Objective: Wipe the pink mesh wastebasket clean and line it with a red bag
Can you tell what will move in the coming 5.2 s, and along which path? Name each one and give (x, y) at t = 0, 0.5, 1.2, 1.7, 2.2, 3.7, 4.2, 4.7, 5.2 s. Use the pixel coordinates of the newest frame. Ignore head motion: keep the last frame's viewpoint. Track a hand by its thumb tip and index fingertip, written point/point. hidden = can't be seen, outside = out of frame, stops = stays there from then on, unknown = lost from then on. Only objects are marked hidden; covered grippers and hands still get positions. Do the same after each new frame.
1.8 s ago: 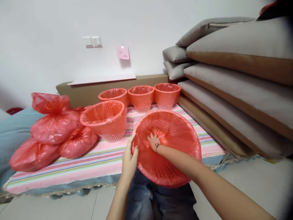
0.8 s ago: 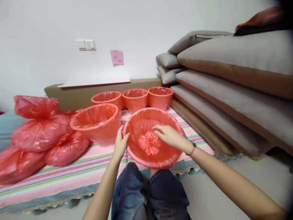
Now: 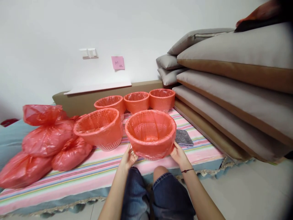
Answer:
red plastic liner bag: (151, 130) (151, 130) (151, 129) (151, 129) (153, 127) (153, 127) (155, 127) (153, 127) (156, 127)
right hand: (172, 141)/(170, 138) (179, 133)/(179, 130) (135, 146)/(143, 145) (158, 142)/(155, 130) (141, 143)/(146, 142) (168, 139)/(165, 135) (144, 142)/(150, 141) (171, 135)/(164, 125) (155, 142)/(158, 142)

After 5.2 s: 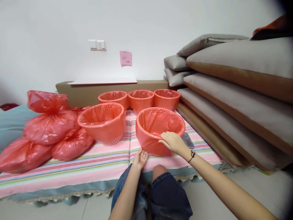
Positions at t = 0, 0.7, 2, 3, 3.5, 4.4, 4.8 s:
right hand: (160, 141)/(162, 141) (159, 139)/(160, 140) (161, 138)/(159, 137) (165, 136)/(161, 134) (172, 130)/(167, 125) (168, 136)/(164, 134) (184, 122)/(180, 119)

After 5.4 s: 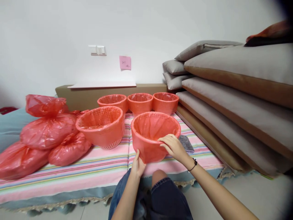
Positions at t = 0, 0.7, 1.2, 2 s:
left hand: (140, 150)/(143, 146) (136, 156)/(141, 156) (144, 158)/(143, 158) (142, 155)/(141, 158)
right hand: (161, 143)/(158, 141) (182, 132)/(172, 129) (166, 147)/(159, 145) (158, 152)/(153, 149)

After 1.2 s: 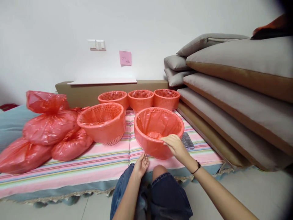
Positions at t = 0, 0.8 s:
right hand: (167, 143)/(160, 141) (159, 148)/(154, 145)

